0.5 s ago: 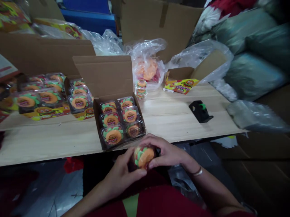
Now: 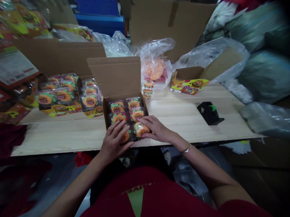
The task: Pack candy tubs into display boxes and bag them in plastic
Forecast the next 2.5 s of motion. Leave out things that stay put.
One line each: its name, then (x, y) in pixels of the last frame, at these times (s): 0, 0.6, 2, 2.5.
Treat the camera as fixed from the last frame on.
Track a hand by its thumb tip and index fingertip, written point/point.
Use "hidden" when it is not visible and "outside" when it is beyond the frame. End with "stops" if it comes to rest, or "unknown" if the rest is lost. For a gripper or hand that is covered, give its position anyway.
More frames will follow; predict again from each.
burger candy tub: (141, 129) (142, 131) (143, 123) (142, 124)
left hand: (131, 140)/(130, 127) (122, 143)/(123, 129) (146, 131)/(148, 120) (144, 129)/(148, 124)
right hand: (142, 137)/(137, 120) (146, 138)/(142, 120) (148, 134)/(147, 128) (149, 133)/(147, 124)

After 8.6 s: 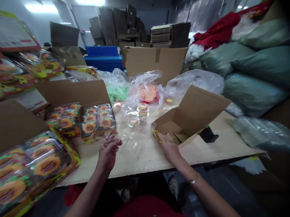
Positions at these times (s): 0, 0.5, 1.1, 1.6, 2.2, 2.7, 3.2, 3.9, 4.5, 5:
open cardboard display box: (177, 124) (169, 132) (170, 131) (169, 127) (171, 130) (170, 128) (168, 129) (169, 122) stops
clear plastic divider tray: (129, 136) (128, 139) (163, 139) (165, 136) (167, 137) (163, 135) (162, 139) (166, 136) stops
burger candy tub: (143, 107) (143, 107) (143, 107) (143, 107) (143, 107) (143, 107) (143, 107) (141, 105) (161, 121) (156, 122)
burger candy tub: (133, 122) (133, 122) (133, 122) (133, 122) (133, 122) (133, 122) (133, 122) (132, 131) (137, 135) (149, 149)
left hand: (120, 141)/(115, 136) (114, 149)/(110, 143) (131, 129)/(137, 128) (147, 137)/(148, 129) (147, 140)/(147, 129) (144, 140)/(147, 130) (149, 146)/(149, 136) (135, 130)/(129, 128) (138, 137)/(135, 133) (151, 154)/(147, 144)

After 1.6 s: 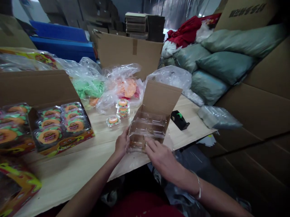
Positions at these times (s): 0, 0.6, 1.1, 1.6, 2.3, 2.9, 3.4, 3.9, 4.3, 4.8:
burger candy tub: (123, 104) (123, 104) (123, 104) (123, 104) (120, 102) (142, 117) (138, 119) (142, 118) stops
burger candy tub: (113, 121) (113, 121) (113, 121) (113, 121) (112, 133) (117, 137) (132, 149) (153, 116) (151, 121) (152, 118)
left hand: (129, 137)/(129, 128) (129, 140)/(129, 128) (126, 141)/(129, 129) (132, 145)/(131, 135) (116, 131)/(108, 130) (118, 139)/(115, 134) (135, 154)/(129, 144) (148, 147)/(146, 140) (127, 115)/(125, 119) (124, 110)/(118, 111)
right hand: (152, 150)/(147, 149) (155, 149)/(151, 151) (141, 142)/(142, 139) (143, 142)/(143, 142) (118, 106)/(119, 99) (143, 127)/(143, 117) (139, 121)/(139, 118) (153, 122)/(148, 115) (151, 123)/(145, 119) (148, 117)/(145, 110)

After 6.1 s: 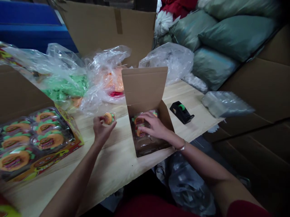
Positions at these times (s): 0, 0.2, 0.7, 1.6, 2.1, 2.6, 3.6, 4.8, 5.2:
open cardboard display box: (148, 119) (148, 119) (145, 113) (115, 122) (116, 117) (116, 113) (126, 108) stops
burger candy tub: (141, 130) (140, 128) (140, 124) (122, 114) stops
burger candy tub: (108, 118) (137, 128) (154, 120) (135, 110) stops
burger candy tub: hidden hidden hidden (147, 83) (142, 83) (151, 89) outside outside outside
left hand: (116, 120)/(107, 118) (137, 141)/(134, 132) (138, 139)/(143, 129) (111, 145)/(114, 138) unknown
right hand: (137, 129)/(135, 118) (132, 133)/(131, 116) (158, 124)/(153, 116) (148, 107)/(146, 104) (139, 86)/(143, 81) (149, 92)/(154, 84) (125, 186)/(124, 175) (123, 212)/(119, 200) (122, 197)/(123, 193)

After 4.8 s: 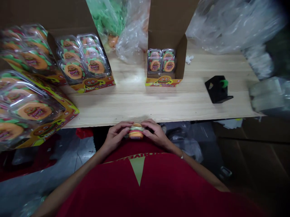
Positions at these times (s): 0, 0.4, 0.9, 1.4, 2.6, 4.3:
burger candy tub: (136, 131) (137, 131) (135, 134) (137, 135) (138, 143) (122, 161)
left hand: (129, 130)/(132, 127) (131, 126)/(133, 124) (131, 128)/(133, 127) (132, 127)/(134, 130) (134, 134)/(132, 136) (129, 143)/(131, 142)
right hand: (143, 131)/(139, 126) (142, 125)/(142, 125) (141, 127)/(142, 128) (138, 127)/(140, 129) (142, 133)/(142, 135) (129, 140)/(134, 143)

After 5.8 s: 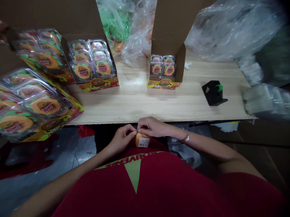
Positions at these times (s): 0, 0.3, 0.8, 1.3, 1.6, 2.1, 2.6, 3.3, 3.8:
burger candy tub: (143, 139) (142, 128) (141, 114) (138, 113) (144, 111) (149, 110) (151, 105) (155, 94) (151, 94)
left hand: (136, 132)/(135, 135) (135, 125)/(135, 125) (133, 117)/(131, 117) (141, 112)/(135, 107) (148, 107)/(142, 95) (152, 109)/(144, 107) (155, 105)/(149, 101) (158, 93)/(151, 92) (154, 92)/(144, 91)
right hand: (140, 130)/(141, 133) (148, 120)/(148, 123) (149, 121)/(145, 123) (186, 108)/(187, 104) (214, 100)/(229, 98) (224, 92)/(223, 97) (229, 96)/(228, 101) (190, 103)/(187, 106) (156, 102)/(155, 106)

